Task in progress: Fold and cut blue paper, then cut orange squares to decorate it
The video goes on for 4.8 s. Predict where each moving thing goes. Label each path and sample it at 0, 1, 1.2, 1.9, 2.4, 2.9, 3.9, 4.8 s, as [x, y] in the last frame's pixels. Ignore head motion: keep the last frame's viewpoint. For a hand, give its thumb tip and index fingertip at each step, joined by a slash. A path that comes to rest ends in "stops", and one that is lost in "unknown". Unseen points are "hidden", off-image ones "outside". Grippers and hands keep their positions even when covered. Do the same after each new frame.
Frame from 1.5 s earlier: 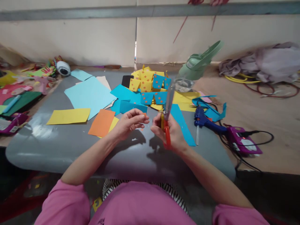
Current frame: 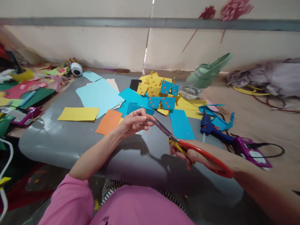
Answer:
red and yellow handled scissors: [174, 140] [176, 142] [179, 142] [178, 143] [179, 146] [180, 149] [177, 144] [179, 145]
small orange paper piece: [149, 117] [149, 118] [149, 118] [150, 121] [154, 133] [153, 131] [151, 121] [151, 121]
left hand: [149, 116]/[143, 118] [150, 119]/[143, 119] [149, 118]/[143, 119] [151, 122]/[145, 121] [154, 135]/[149, 133] [156, 135]/[150, 132] [153, 122]/[147, 119] [153, 123]/[148, 120]
right hand: [175, 150]/[171, 154] [178, 152]/[173, 157] [181, 152]/[176, 158] [183, 153]/[176, 159] unknown

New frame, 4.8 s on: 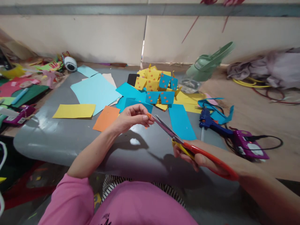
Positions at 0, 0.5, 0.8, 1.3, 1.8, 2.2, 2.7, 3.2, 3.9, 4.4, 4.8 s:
red and yellow handled scissors: [178, 139] [178, 139] [178, 139] [178, 140] [178, 140] [178, 140] [178, 140] [178, 140] [179, 141] [179, 142] [183, 132]
small orange paper piece: [150, 116] [149, 116] [149, 116] [149, 116] [149, 116] [150, 116] [150, 116] [149, 117] [150, 117] [152, 121] [152, 127]
left hand: [151, 117]/[146, 115] [151, 118]/[146, 115] [151, 117]/[146, 116] [150, 118]/[146, 116] [150, 118]/[146, 116] [152, 119]/[147, 117] [151, 118]/[146, 116] [152, 118]/[146, 116] [152, 119]/[146, 117] [153, 123]/[149, 121] [150, 128]/[150, 128]
right hand: [182, 157]/[178, 157] [182, 158]/[177, 157] [182, 158]/[178, 157] [185, 156]/[177, 157] [189, 157]/[177, 158] [192, 157]/[177, 158] [189, 157]/[178, 158] [191, 159]/[179, 159] [192, 159]/[179, 159] [186, 158]/[179, 159] unknown

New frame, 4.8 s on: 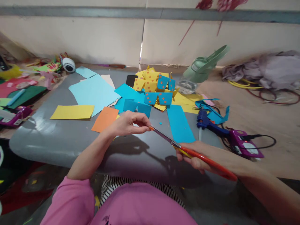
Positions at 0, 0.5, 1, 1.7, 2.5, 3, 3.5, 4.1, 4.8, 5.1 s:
red and yellow handled scissors: [181, 132] [186, 119] [165, 114] [168, 113] [167, 113] [169, 112] [168, 113] [166, 115] stops
small orange paper piece: [150, 127] [150, 118] [153, 120] [154, 120] [153, 120] [153, 119] [154, 120] [154, 121] [151, 125] [149, 126]
left hand: [149, 129]/[149, 129] [153, 120]/[148, 119] [154, 123]/[150, 121] [154, 121]/[151, 121] [155, 119]/[151, 121] [152, 117]/[153, 118] [154, 120]/[151, 121] [155, 121]/[151, 122] [154, 121]/[149, 122] [153, 117]/[151, 121]

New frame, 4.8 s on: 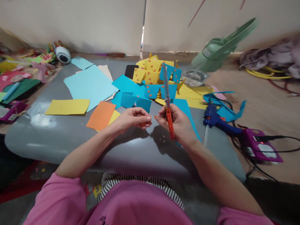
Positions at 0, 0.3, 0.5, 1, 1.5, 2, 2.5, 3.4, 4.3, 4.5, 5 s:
red and yellow handled scissors: [168, 109] [166, 110] [165, 110] [161, 112] [158, 114] [155, 114] [167, 109] [168, 110] [171, 132] [168, 132] [167, 130]
small orange paper piece: [150, 122] [147, 123] [147, 123] [148, 125] [150, 124] [150, 122] [153, 119] [153, 118] [145, 109] [142, 106] [144, 107]
left hand: [153, 118]/[147, 118] [152, 113]/[149, 118] [148, 113]/[152, 118] [151, 120]/[153, 119] [153, 120]/[153, 115] [153, 119]/[153, 108] [155, 121]/[153, 118] [157, 118]/[151, 118] [146, 106]/[141, 108] [145, 103]/[140, 105] [145, 105]/[138, 103]
right hand: [151, 117]/[160, 114] [151, 119]/[159, 115] [151, 118]/[160, 115] [148, 120]/[157, 117] [147, 122]/[155, 117] [148, 121]/[156, 117] [152, 118]/[158, 115] [151, 117]/[158, 116] [176, 148]/[169, 147] [169, 146]/[165, 147] [168, 142]/[161, 142]

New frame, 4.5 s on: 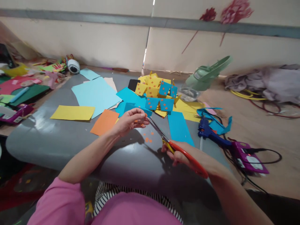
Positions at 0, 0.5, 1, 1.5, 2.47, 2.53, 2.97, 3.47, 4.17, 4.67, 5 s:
red and yellow handled scissors: [167, 141] [166, 140] [167, 140] [168, 141] [167, 142] [167, 142] [167, 141] [167, 142] [184, 131] [189, 133] [189, 133]
folded plain blue paper cutout: [138, 107] [138, 107] [138, 107] [138, 107] [138, 107] [138, 107] [138, 107] [138, 107] [138, 107] [138, 113] [139, 115]
left hand: [148, 114]/[143, 116] [148, 116]/[141, 114] [148, 116]/[146, 114] [150, 117]/[146, 114] [148, 115]/[147, 114] [148, 115]/[148, 114] [150, 118]/[150, 116] [150, 122]/[151, 113] [146, 126]/[149, 124] [129, 109]/[131, 106] [132, 108]/[131, 107]
right hand: [169, 154]/[165, 156] [167, 151]/[160, 151] [167, 152]/[161, 152] [168, 151]/[163, 153] [173, 152]/[163, 154] [174, 152]/[163, 155] [175, 150]/[161, 155] [169, 149]/[169, 157] [186, 138]/[187, 134] [163, 133]/[164, 127] [146, 117]/[147, 112]

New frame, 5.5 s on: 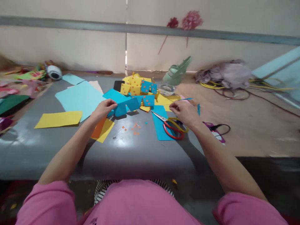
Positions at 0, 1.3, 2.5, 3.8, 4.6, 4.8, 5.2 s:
folded plain blue paper cutout: [126, 107] [132, 110] [133, 109] stops
dark blue hot glue gun: hidden [181, 103] [137, 114] stops
left hand: [118, 104]/[116, 106] [122, 109]/[123, 106] [122, 112]/[123, 112] [123, 112]/[124, 112] stops
right hand: [171, 107]/[168, 109] [171, 109]/[168, 107] [133, 118]/[136, 122] [133, 119]/[136, 122] [133, 119]/[139, 123] stops

